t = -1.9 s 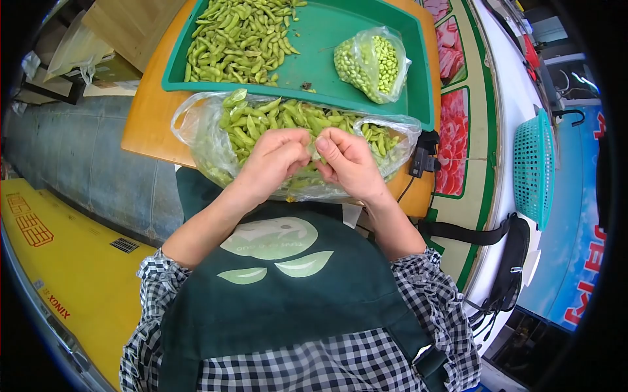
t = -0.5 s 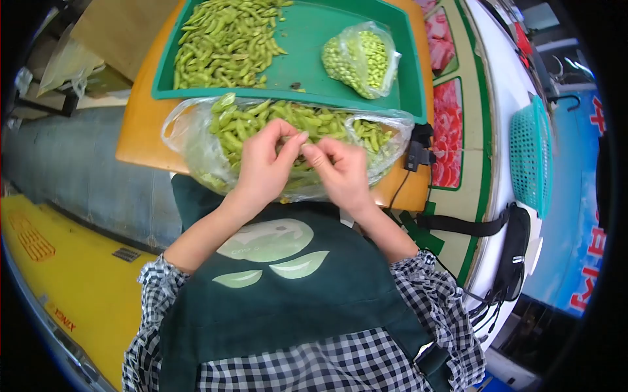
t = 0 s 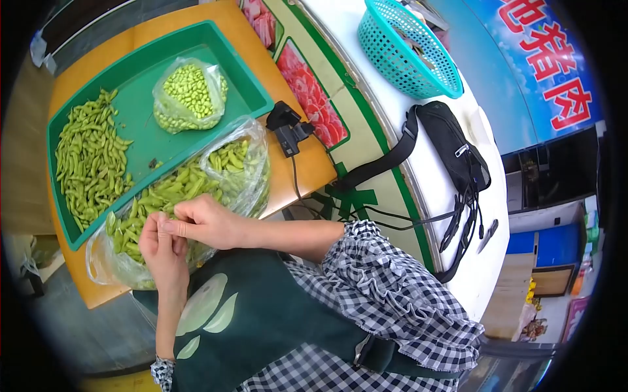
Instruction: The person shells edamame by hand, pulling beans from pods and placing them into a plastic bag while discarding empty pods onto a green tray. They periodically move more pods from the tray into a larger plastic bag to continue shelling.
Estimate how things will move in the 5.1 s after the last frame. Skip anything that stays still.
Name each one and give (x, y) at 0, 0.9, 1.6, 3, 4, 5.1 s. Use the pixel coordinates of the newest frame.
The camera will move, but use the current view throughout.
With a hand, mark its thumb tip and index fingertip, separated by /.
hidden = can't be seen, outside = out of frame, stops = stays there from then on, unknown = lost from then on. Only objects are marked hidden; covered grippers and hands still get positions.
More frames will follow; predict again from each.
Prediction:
left hand: (160, 215)/(168, 221) (146, 214)/(160, 200) (164, 229)/(171, 241) (168, 219)/(172, 232) (81, 167)/(71, 158) (144, 214)/(153, 204)
right hand: (166, 228)/(193, 231) (173, 220)/(182, 215) (182, 227)/(180, 218) (174, 209)/(179, 221) (192, 151)/(193, 164) (155, 216)/(154, 209)

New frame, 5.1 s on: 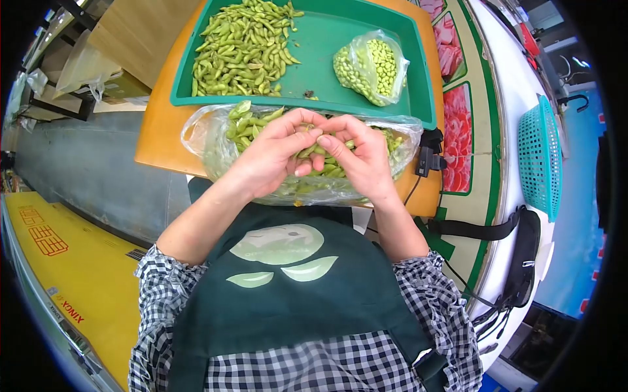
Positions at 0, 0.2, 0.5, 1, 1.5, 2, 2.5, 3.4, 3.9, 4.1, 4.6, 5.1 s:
green edamame pod: (310, 149) (324, 142) (336, 138) (321, 122) (322, 135) (325, 146) (318, 142) hidden hidden hidden hidden hidden
green edamame pod: hidden hidden hidden hidden hidden hidden hidden (326, 133) (316, 143) (314, 143) (315, 147) (324, 159)
left hand: (316, 128)/(327, 127) (312, 126)/(321, 127) (310, 122)/(318, 124) (318, 127)/(317, 132) (320, 135)/(317, 139) (319, 138)/(318, 145) (312, 134)/(310, 137) (298, 122)/(313, 125) (313, 145)/(311, 157) (311, 148)/(316, 156) (305, 148)/(313, 148) (318, 140)/(318, 148)
right hand: (322, 138)/(322, 132) (339, 127)/(339, 130) (354, 117)/(346, 123) (317, 144)/(328, 141) (331, 131)/(320, 153) (334, 128)/(316, 156) (329, 147)/(320, 151) (340, 144)/(345, 135) (321, 157)/(336, 157) (321, 158)/(337, 159) (322, 144)/(330, 167) (324, 143)/(323, 164)

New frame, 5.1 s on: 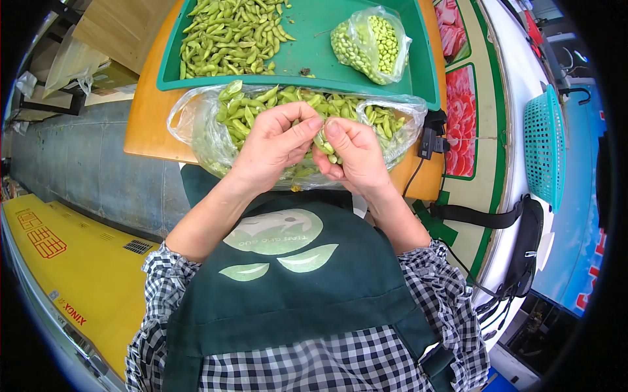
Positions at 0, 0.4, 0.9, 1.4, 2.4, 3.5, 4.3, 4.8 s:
green edamame pod: (324, 142) (325, 125) hidden hidden hidden hidden hidden hidden
green edamame pod: hidden hidden hidden hidden hidden (296, 119) (288, 114) (334, 101)
left hand: (317, 121)/(317, 130) (314, 109)/(313, 113) (306, 98)/(334, 104) (315, 125)/(315, 141) (306, 136)/(315, 141) (310, 115)/(313, 96) (278, 87)/(290, 79) (299, 102)/(307, 98)
right hand: (324, 124)/(322, 147) (339, 128)/(329, 122) (312, 139)/(311, 134) (323, 135)/(334, 130) (317, 125)/(323, 150) (406, 10)/(391, 15) (345, 56)/(344, 40) (350, 93)/(346, 95)

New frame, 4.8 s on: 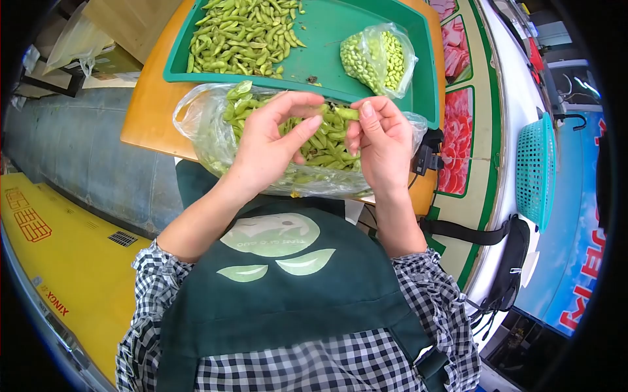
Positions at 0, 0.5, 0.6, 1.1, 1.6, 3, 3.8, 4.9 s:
green edamame pod: (346, 114) (321, 121) (321, 123) (313, 124) (319, 128) (330, 137) hidden hidden
left hand: (314, 111)/(321, 108) (315, 122)/(316, 136) (315, 128)/(319, 135) (303, 134)/(319, 126) (311, 126)/(308, 143) (324, 131)/(314, 135) (218, 46)/(226, 21) (295, 92)/(311, 88)
right hand: (362, 107)/(358, 109) (321, 134)/(339, 137) (320, 135)/(340, 139) (312, 139)/(329, 148) (315, 132)/(328, 148) (329, 144)/(335, 143) (395, 122)/(389, 124) (320, 100)/(317, 120)

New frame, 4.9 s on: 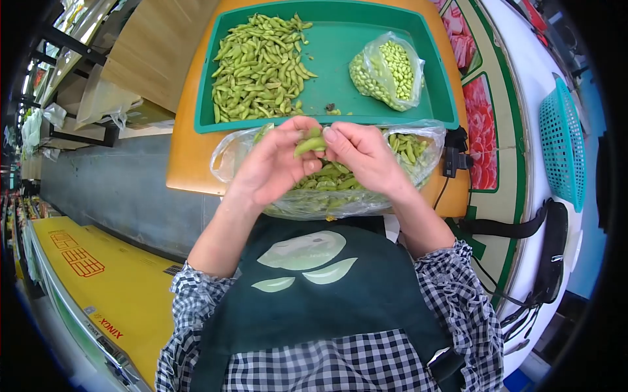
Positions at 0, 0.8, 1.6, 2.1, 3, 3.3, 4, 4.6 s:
green edamame pod: (310, 145) (333, 151) (334, 163) (335, 163) (332, 152) hidden hidden hidden
left hand: (303, 133)/(317, 125) (323, 155)/(328, 163) (325, 164)/(332, 169) (325, 164)/(328, 175) (322, 151)/(323, 159) (339, 146)/(337, 163) (319, 136)/(336, 139) (334, 151)/(334, 165)
right hand: (326, 135)/(330, 151) (341, 164)/(352, 150) (344, 150)/(342, 172) (341, 150)/(341, 176) (342, 157)/(333, 166) (372, 153)/(367, 152) (331, 171)/(337, 162) (340, 168)/(352, 166)

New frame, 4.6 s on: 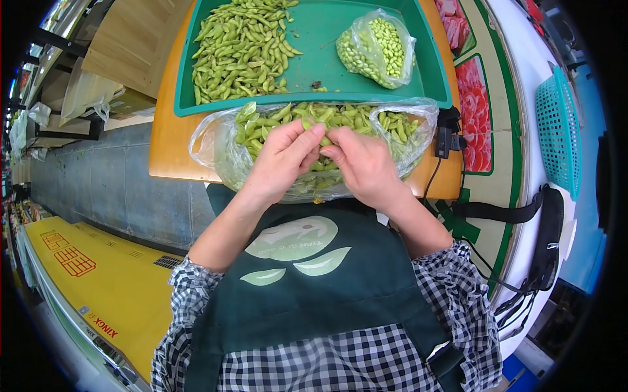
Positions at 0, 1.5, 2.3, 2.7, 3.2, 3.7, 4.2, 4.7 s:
green edamame pod: (316, 132) (328, 141) (333, 139) (328, 139) hidden hidden hidden hidden
green edamame pod: hidden hidden hidden hidden (296, 154) (309, 139) (321, 135) (319, 140)
left hand: (320, 128)/(320, 143) (322, 130)/(322, 142) (324, 125)/(325, 135) (319, 127)/(318, 133) (278, 102)/(302, 85) (294, 109)/(302, 88) (312, 132)/(320, 143) (312, 145)/(320, 144)
right hand: (327, 146)/(339, 145) (324, 151)/(342, 152) (339, 132)/(338, 152) (345, 139)/(341, 143) (306, 159)/(317, 148) (317, 149)/(320, 139) (324, 149)/(344, 149) (324, 155)/(346, 153)

